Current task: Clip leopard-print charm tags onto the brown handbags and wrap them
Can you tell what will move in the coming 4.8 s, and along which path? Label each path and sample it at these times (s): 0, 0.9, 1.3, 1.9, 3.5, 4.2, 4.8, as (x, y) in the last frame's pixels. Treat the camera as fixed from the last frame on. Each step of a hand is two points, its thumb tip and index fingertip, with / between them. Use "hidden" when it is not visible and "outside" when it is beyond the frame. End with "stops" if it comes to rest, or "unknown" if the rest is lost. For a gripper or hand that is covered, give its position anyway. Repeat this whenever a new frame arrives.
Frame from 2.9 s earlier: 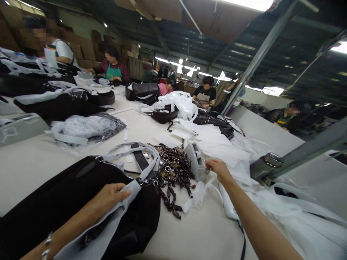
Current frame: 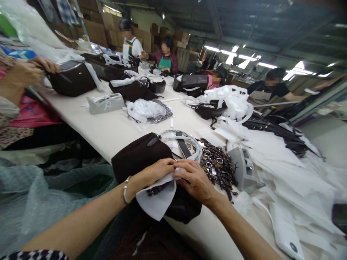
white wrapping sheet: (157, 196) (155, 198) (160, 188) (158, 190) (162, 185) (158, 184) (157, 185)
left hand: (178, 168)/(179, 166) (164, 188)/(165, 180) (166, 195)/(155, 192) (156, 191)/(155, 189) (163, 190)/(162, 180) (157, 191)/(161, 187) (153, 190)/(161, 180)
right hand: (179, 180)/(174, 176) (165, 187)/(167, 182) (163, 188)/(164, 182) (160, 168)/(169, 182) (258, 193)/(260, 196) (160, 183)/(168, 185) (157, 183)/(166, 187)

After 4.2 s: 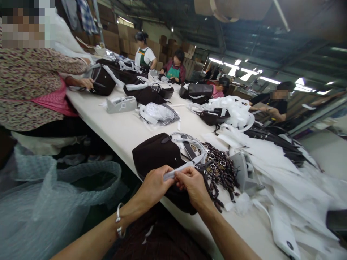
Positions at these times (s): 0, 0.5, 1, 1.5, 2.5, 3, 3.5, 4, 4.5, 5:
dark brown handbag: (167, 170) (167, 170) (167, 170) (167, 170) (170, 165) (167, 162) (155, 32) (143, 74) stops
white wrapping sheet: (173, 173) (172, 175) (174, 174) (168, 179) (172, 171) (172, 167) (163, 19) hidden hidden hidden
left hand: (173, 179)/(176, 177) (170, 179)/(175, 172) (173, 174)/(173, 170) (173, 169)/(173, 174) (147, 147)/(145, 147) unknown
right hand: (176, 172)/(182, 176) (173, 172)/(180, 178) (175, 176)/(182, 179) (177, 173)/(174, 167) unknown

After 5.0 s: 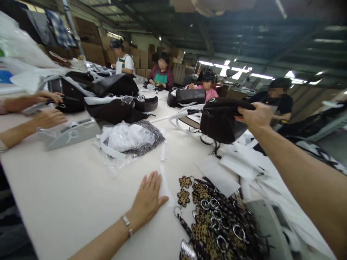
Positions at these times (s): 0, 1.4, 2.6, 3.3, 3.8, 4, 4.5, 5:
coiled white-wrapped strap: hidden (148, 252) outside (139, 244) hidden hidden hidden hidden
left hand: (165, 196)/(162, 177) outside outside/(120, 248) outside/(120, 251) outside outside (133, 239)/(128, 238) (140, 249)/(142, 232)

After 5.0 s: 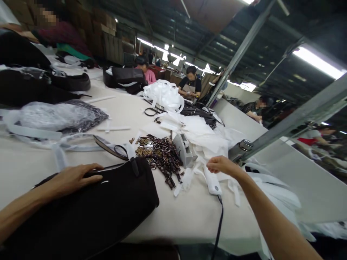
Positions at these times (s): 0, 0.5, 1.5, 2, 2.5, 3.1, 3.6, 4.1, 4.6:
dark brown handbag: (89, 208) (104, 199) (90, 211) stops
left hand: (101, 175)/(101, 172) (106, 171)/(104, 170) (195, 179)/(195, 177) unknown
right hand: (205, 164)/(208, 168) (195, 178)/(188, 175) (197, 175)/(194, 174) (196, 182)/(195, 184) (197, 179)/(194, 179) (185, 185)/(179, 182) (174, 173)/(172, 170) (177, 151)/(177, 147) (154, 154)/(154, 155)

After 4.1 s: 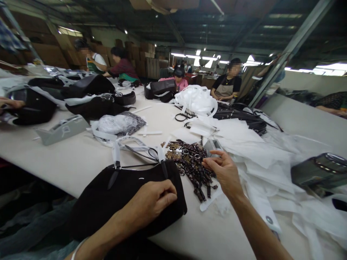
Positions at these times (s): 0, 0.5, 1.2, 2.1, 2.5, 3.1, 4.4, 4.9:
leopard-print charm with ring and cord: hidden hidden hidden (149, 203) (151, 217) (146, 218) (134, 236) (135, 246)
left hand: (176, 196)/(175, 200) (160, 179)/(160, 185) (151, 181)/(152, 186) (130, 246)/(142, 197) (130, 229)/(143, 213) (135, 229)/(145, 217) (139, 223)/(144, 224) (131, 227)/(141, 222)
right hand: (206, 159)/(207, 154) (182, 159)/(182, 160) (182, 150)/(183, 151) (173, 211)/(178, 210) (175, 230)/(178, 226) (150, 230)/(150, 226) (145, 235)/(142, 230) (141, 231)/(150, 237)

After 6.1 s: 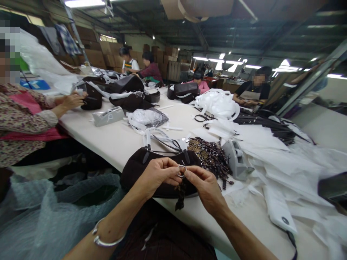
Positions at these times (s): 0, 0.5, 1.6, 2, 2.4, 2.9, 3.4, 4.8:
leopard-print charm with ring and cord: (182, 180) (187, 172) (192, 163) (189, 164) (188, 165) (188, 166) (188, 165) (176, 171)
left hand: (183, 168)/(178, 169) (179, 157)/(176, 160) (183, 153)/(183, 152) (181, 154)/(180, 153) (181, 154)/(180, 154) (180, 155)/(180, 155) (180, 155)/(180, 155) (185, 163)/(181, 167)
right hand: (185, 172)/(182, 171) (189, 154)/(188, 162) (189, 148)/(192, 155) (186, 149)/(189, 154) (185, 150)/(187, 155) (186, 152)/(187, 156) (182, 153)/(186, 159) (200, 158)/(194, 157)

